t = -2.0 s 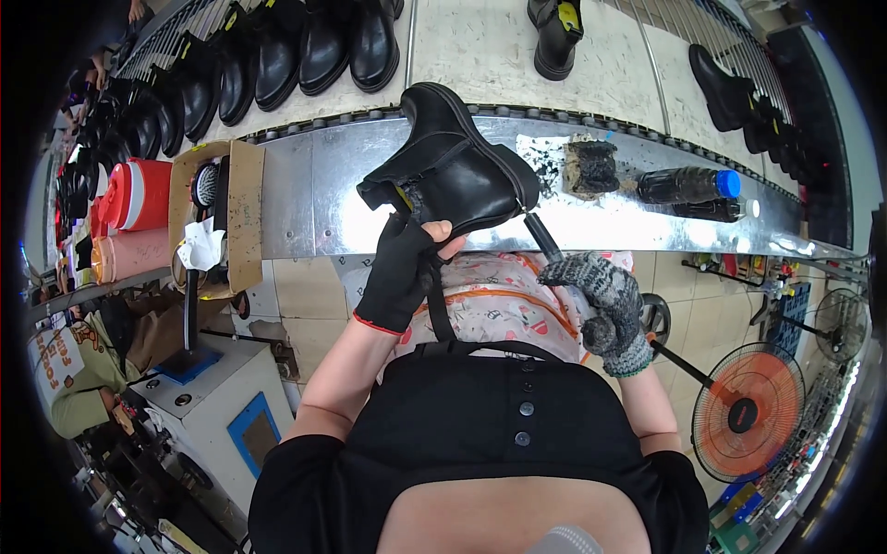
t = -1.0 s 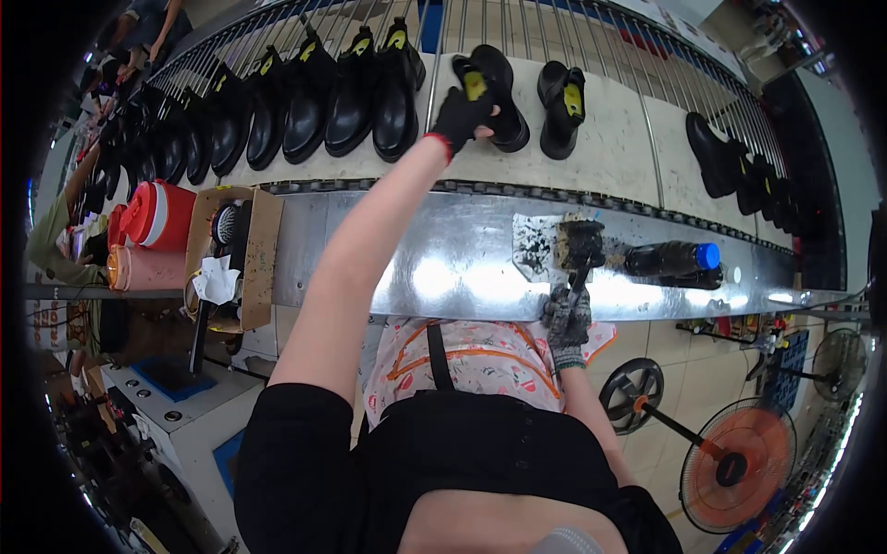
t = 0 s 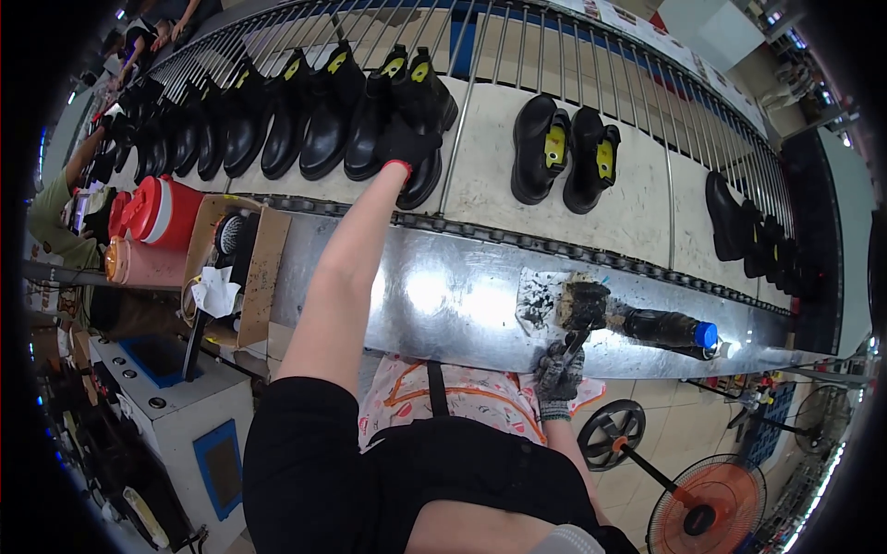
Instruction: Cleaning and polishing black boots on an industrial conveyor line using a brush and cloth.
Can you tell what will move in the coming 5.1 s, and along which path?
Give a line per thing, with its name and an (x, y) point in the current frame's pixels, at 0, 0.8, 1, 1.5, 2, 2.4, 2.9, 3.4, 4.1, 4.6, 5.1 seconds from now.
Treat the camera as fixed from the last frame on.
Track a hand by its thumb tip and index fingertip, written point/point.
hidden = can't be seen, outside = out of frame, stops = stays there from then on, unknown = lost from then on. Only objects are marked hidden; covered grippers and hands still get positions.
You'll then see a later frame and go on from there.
black ankle boot: (421, 127) (421, 284) (418, 279) (441, 303) (458, 313) (457, 314) (453, 310) (414, 271) (403, 260) (404, 252) (431, 246)
thin black applicator brush: (574, 345) (590, 356) (581, 349) (590, 344) (558, 331) (541, 325) (535, 320) (480, 286) (468, 302) (490, 329) (514, 329)
left hand: (436, 138)/(401, 110) (413, 210)/(429, 196) (452, 170)/(469, 216) (374, 218)/(410, 289) (410, 249)/(434, 313) (410, 247)/(433, 318) (403, 241)/(429, 309) (342, 178)/(374, 245) (324, 169)/(357, 216) (330, 159)/(366, 198) (350, 145)/(401, 166)
right hand: (554, 355)/(568, 339) (569, 364)/(590, 346) (573, 364)/(595, 344) (587, 364)/(592, 353) (551, 400)/(563, 354) (525, 420)/(544, 351) (522, 408)/(536, 348) (474, 368)/(479, 313) (492, 348)/(477, 326) (514, 360)/(497, 348) (554, 333)/(516, 328)

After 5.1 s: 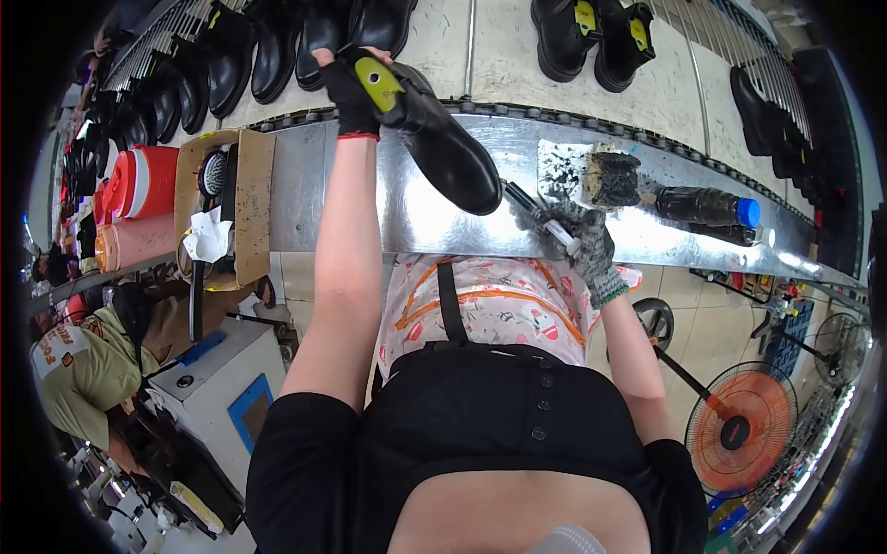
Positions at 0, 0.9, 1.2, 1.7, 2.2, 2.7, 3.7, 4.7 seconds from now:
black ankle boot: (427, 134) (433, 157) (449, 185) (470, 200) (482, 210) (489, 213) (485, 218) (483, 220)
thin black applicator brush: (536, 212) (567, 199) (572, 197) (565, 203) (553, 231) (560, 254) (631, 226) (570, 263)
left hand: (316, 50)/(378, 58) (373, 113)/(330, 105) (416, 181)/(349, 165) (446, 233)/(385, 197) (461, 263)/(453, 229) (476, 264)/(477, 236) (459, 257)/(464, 226) (474, 264)/(476, 233)
right hand: (583, 211)/(538, 212) (590, 202)/(587, 190) (608, 198)/(582, 191) (587, 206)/(570, 203) (568, 251)/(555, 236) (571, 281)/(564, 262) (625, 251)/(632, 231) (583, 325)/(581, 283)

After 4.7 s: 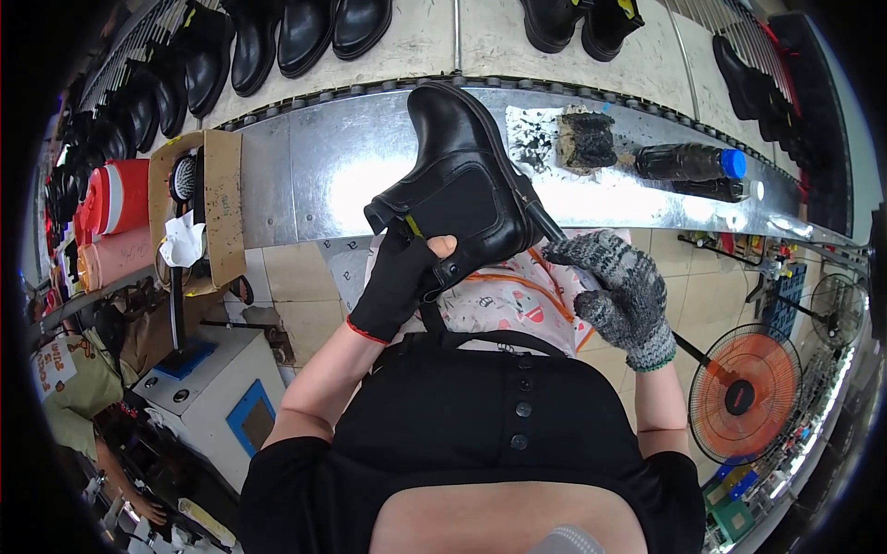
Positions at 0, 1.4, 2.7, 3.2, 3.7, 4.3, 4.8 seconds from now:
black ankle boot: (456, 191) (446, 144) (398, 127) stops
thin black applicator brush: (550, 230) (612, 200) (451, 19) (455, 22) (454, 23) (456, 21) (461, 18)
white cloth: (182, 241) (182, 241) (195, 233) (268, 141) (320, 139) (324, 146) (238, 192)
left hand: (448, 238)/(451, 206) (384, 181)/(425, 174) (182, 241)/(169, 249) (295, 146)/(287, 151) (352, 151)/(348, 142) (368, 157)/(367, 145) (195, 222)/(193, 223)
right hand: (568, 296)/(565, 252) (616, 239)/(619, 202) (410, 73)/(425, 40) (408, 75)/(429, 44) (407, 77)/(427, 46) (409, 74)/(430, 43) (412, 66)/(432, 38)

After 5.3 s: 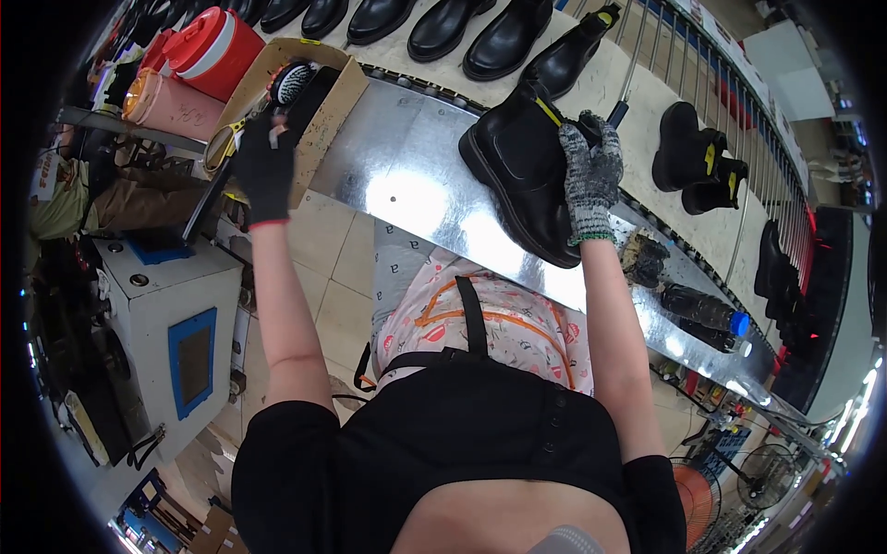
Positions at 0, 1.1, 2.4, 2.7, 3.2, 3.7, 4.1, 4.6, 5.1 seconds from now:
black ankle boot: (523, 169) (520, 151) (509, 222) (564, 183) (671, 115) (676, 134) stops
black ankle boot: (570, 54) (570, 54) (570, 54) (570, 54) (570, 54) (571, 65) (550, 119) (514, 192) (532, 193)
thin black applicator brush: (614, 119) (610, 118) (624, 282) (621, 283) (611, 290) (612, 295) (619, 289) (610, 306) (616, 311)
left hand: (295, 135)/(289, 123) (523, 249)/(548, 216) (471, 241)/(467, 194) (545, 151)/(529, 111) (664, 118)/(648, 89) (593, 62)/(559, 27) (563, 105)/(550, 91) (511, 144)/(504, 119) (524, 62)/(544, 131)
right hand: (561, 130)/(582, 118) (559, 130)/(581, 116) (609, 295)/(618, 291) (605, 285)/(615, 288) (592, 289)/(612, 281) (593, 295)/(611, 289) (601, 288)/(611, 287) (591, 308)/(598, 301) (611, 317)/(625, 308)

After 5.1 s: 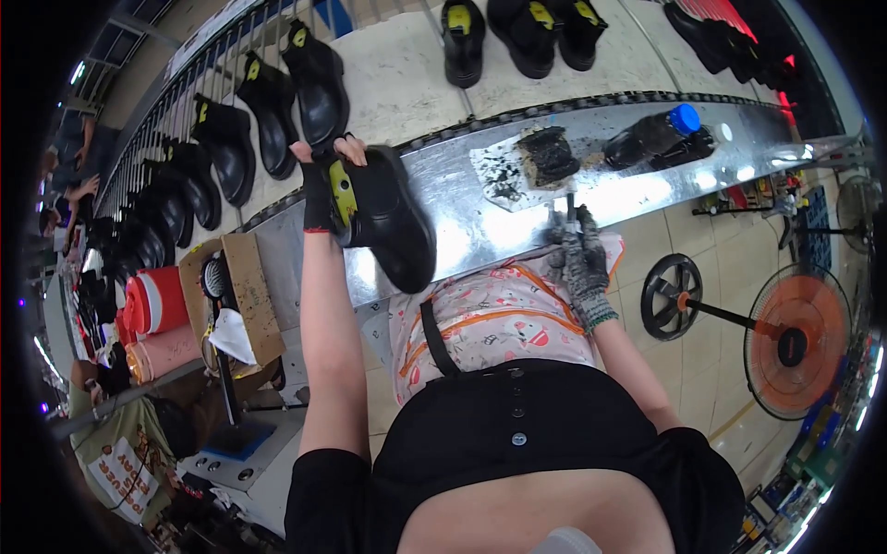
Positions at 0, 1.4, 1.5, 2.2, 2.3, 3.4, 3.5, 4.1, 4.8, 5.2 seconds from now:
black ankle boot: (384, 215) (390, 224) (384, 219) (345, 206) (343, 208) (366, 192) (365, 193) (375, 200) (405, 221) (410, 228)
thin black applicator brush: (571, 219) (475, 190) (466, 189) (413, 203) (413, 206) (480, 219) (482, 221) (507, 191) (470, 202) (487, 241)
left hand: (286, 147)/(352, 165) (281, 241)/(380, 225) (270, 228)/(367, 216) (233, 206)/(296, 198) (233, 206)/(292, 196) (258, 178)/(299, 157) (273, 180)/(286, 165) (341, 190)/(300, 189) (392, 260)/(357, 248) (404, 288)/(387, 268)
right hand: (567, 230)/(581, 208) (515, 282)/(491, 216) (506, 275)/(482, 215) (450, 245)/(429, 226) (454, 243)/(432, 229) (508, 198)/(481, 218) (521, 186)/(485, 214) (513, 192)/(511, 190) (491, 213)/(472, 212) (492, 246)/(479, 237)

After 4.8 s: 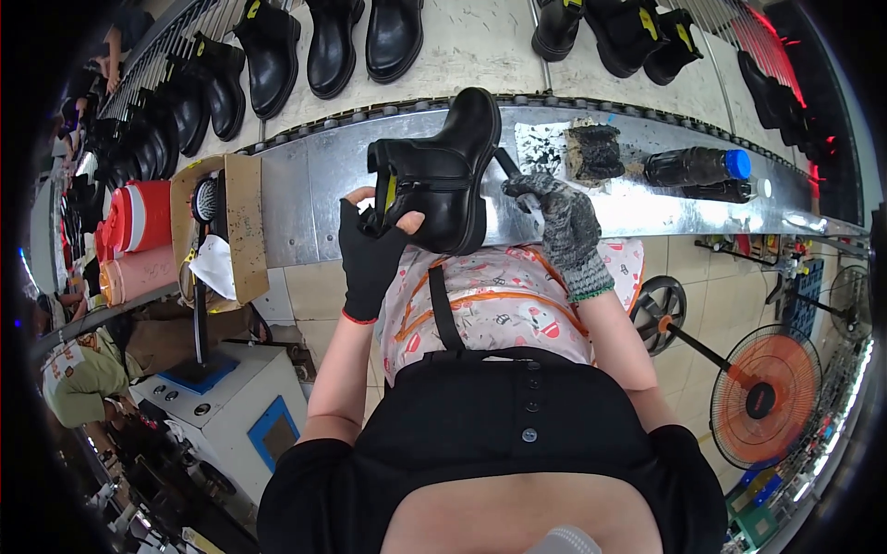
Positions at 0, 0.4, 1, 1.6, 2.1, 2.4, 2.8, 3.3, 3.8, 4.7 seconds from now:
black ankle boot: (441, 177) (441, 186) (455, 179) (450, 165) (496, 33) (510, 5) (516, 12) stops
black ankle boot: (394, 37) (394, 37) (394, 37) (394, 37) (394, 37) (394, 37) (412, 3) (410, 69) (427, 167) (421, 177)
thin black applicator brush: (516, 176) (521, 219) (538, 235) (553, 257) (594, 208) (590, 215) (589, 224) (588, 213) (603, 225) (599, 183)
left hand: (418, 216)/(380, 194) (421, 248)/(405, 223) (457, 247)/(434, 210) (437, 210)/(429, 184) (479, 37)/(470, 29) (532, 23)/(499, 3) (414, 15)/(380, 9) (424, 72)/(387, 65) (383, 134)/(392, 115) (271, 192)/(402, 179)
right hand: (535, 193)/(514, 186) (526, 226)/(514, 213) (559, 266)/(547, 254) (567, 307)/(558, 275) (582, 212)/(578, 208) (579, 222)/(579, 210) (581, 229)/(581, 214) (590, 219)/(582, 206) (589, 236)/(610, 217) (612, 240)/(607, 210)

